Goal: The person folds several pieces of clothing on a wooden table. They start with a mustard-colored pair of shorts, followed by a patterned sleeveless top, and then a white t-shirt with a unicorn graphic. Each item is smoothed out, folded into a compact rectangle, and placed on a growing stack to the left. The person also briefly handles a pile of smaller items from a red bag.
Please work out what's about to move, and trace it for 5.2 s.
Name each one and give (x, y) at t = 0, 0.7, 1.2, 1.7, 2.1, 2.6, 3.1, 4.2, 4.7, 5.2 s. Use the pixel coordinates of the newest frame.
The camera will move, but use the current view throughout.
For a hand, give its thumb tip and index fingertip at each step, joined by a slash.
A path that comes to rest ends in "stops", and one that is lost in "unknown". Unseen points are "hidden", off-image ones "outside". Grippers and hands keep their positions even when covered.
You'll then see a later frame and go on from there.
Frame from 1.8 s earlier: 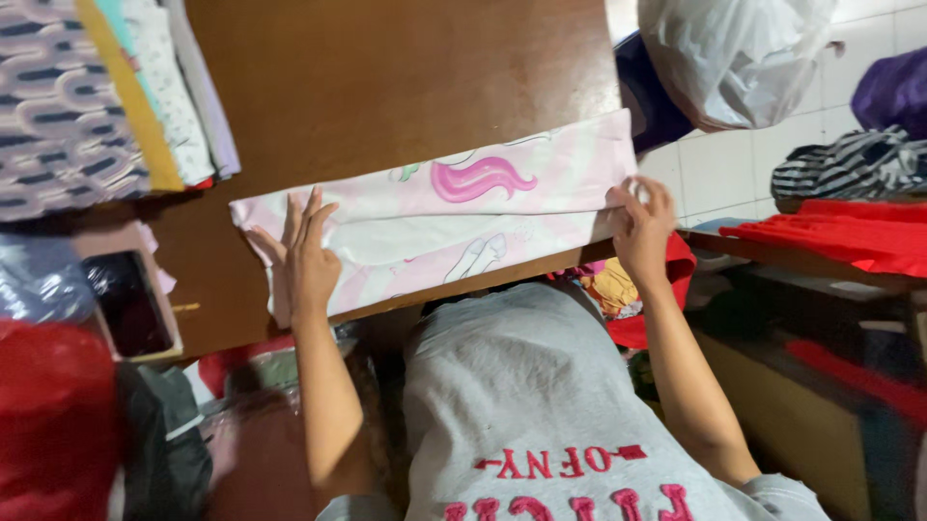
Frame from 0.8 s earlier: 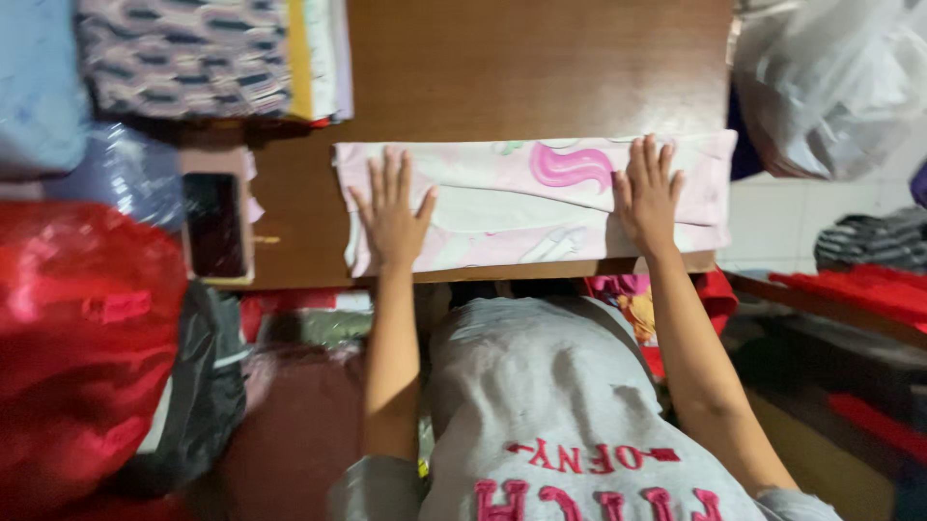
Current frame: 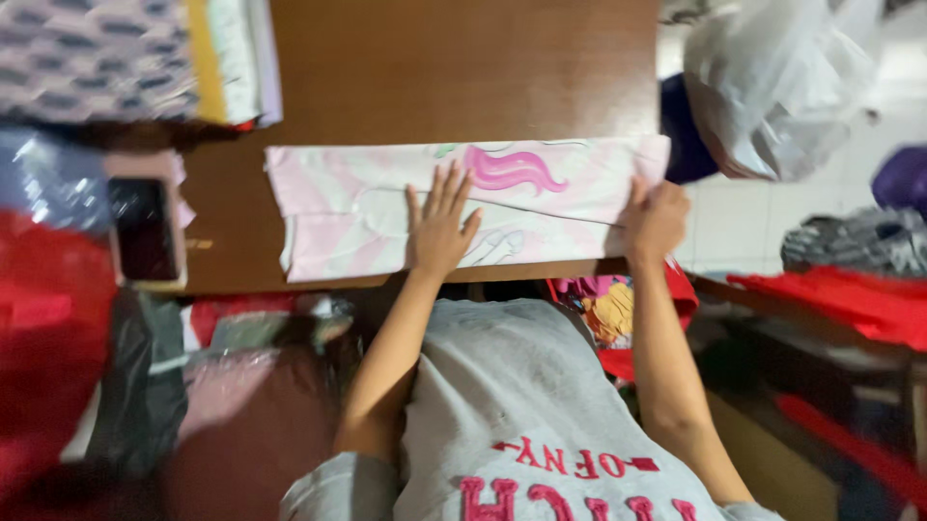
white and pink unicorn t-shirt: (471, 207) (372, 210) (359, 207) (359, 207) (368, 217) (394, 207) (537, 28) (454, 159) (359, 80) outside
left hand: (480, 211)/(468, 170) (264, 227)/(292, 207) (300, 223)/(267, 199) (340, 199)/(303, 168) (472, 160)/(457, 145) (473, 127)/(464, 122) outside (388, 221)/(395, 212) (17, 50)/(56, 23) outside
right hand: (636, 180)/(657, 192) (389, 209)/(392, 161) (398, 214)/(402, 175) (437, 208)/(460, 165) (453, 240)/(479, 228) (468, 229)/(488, 239) (616, 105)/(624, 68) (491, 197)/(486, 193) (269, 16)/outside outside

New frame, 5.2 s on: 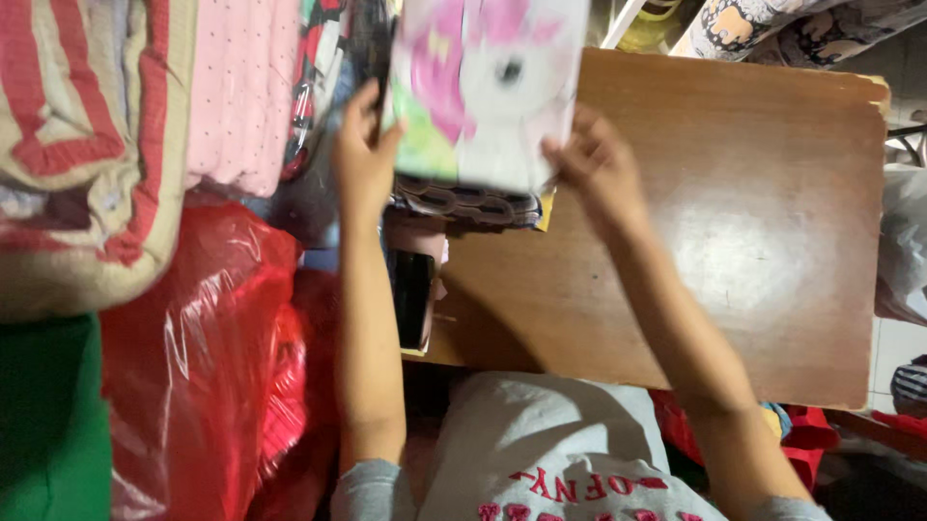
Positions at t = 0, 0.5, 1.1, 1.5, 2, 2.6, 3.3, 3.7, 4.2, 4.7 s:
white and pink unicorn t-shirt: (485, 84) (483, 111) (481, 127) stops
yellow and light blue garment: (749, 442) (749, 442) (749, 442) (749, 442) (749, 442) (749, 442) (749, 442) (728, 462) (709, 475) (714, 444)
left hand: (406, 120)/(380, 85) (406, 145)/(383, 100) (483, 111)/(458, 60) (432, 178)/(390, 136) (608, 334)/(615, 297) (764, 497)/(799, 464) (767, 506)/(796, 487) (762, 486)/(788, 465) (757, 498)/(777, 492) (751, 465)/(760, 448)
right hand: (550, 144)/(558, 115) (529, 164)/(566, 128) (490, 110)/(524, 59) (461, 200)/(505, 125) (599, 331)/(650, 298) (775, 503)/(848, 503) (743, 480)/(784, 472) (768, 479)/(792, 467) (765, 519)/(786, 509) (736, 448)/(782, 433)

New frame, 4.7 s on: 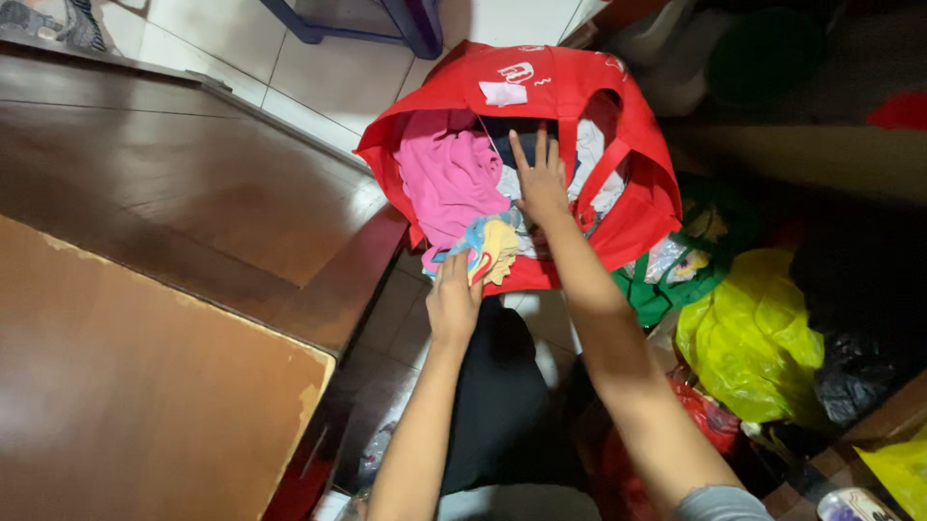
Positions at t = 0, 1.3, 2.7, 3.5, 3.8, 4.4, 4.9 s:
yellow and light blue garment: (485, 249) (470, 356) outside stops
white patterned shirt with green collar: (579, 174) (598, 382) (165, 496) stops
navy and dark gray garment: (519, 142) (648, 320) (136, 405) stops
bright pink garment: (449, 174) (449, 174) (449, 174) (449, 174) (478, 146) (504, 134) (601, 156)
left hand: (479, 276)/(466, 251) (462, 387)/(437, 368) (195, 511)/(127, 518) (493, 334)/(464, 291) (501, 306)/(466, 265) (495, 312)/(459, 268) (484, 315)/(445, 273)
right hand: (519, 201)/(520, 134) (684, 386)/(703, 368) (244, 454)/(179, 450) (507, 266)/(497, 225) (484, 239)/(468, 210) (556, 229)/(560, 201) (676, 253)/(649, 236)

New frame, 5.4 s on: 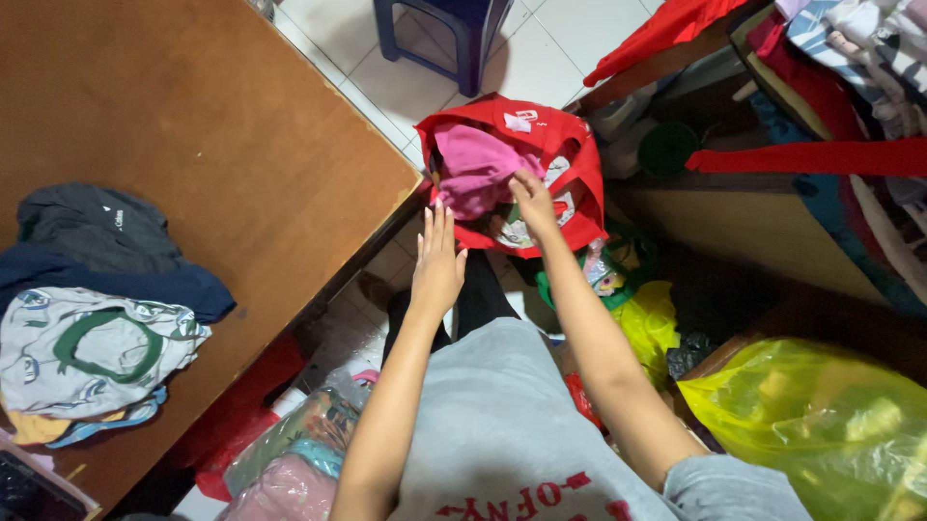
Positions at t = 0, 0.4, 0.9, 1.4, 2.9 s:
white patterned shirt with green collar: (96, 347) (96, 347) (96, 347) (96, 347) outside
navy and dark gray garment: (109, 249) (109, 249) (109, 249) (109, 249) (146, 260)
left hand: (465, 254)/(448, 210) (458, 247)/(451, 202) (339, 275)/(292, 237) (129, 388)/(38, 396) outside
right hand: (508, 180)/(514, 167) (487, 226)/(498, 188) (348, 269)/(328, 221) (130, 324)/(73, 293) (146, 265)/(133, 218)

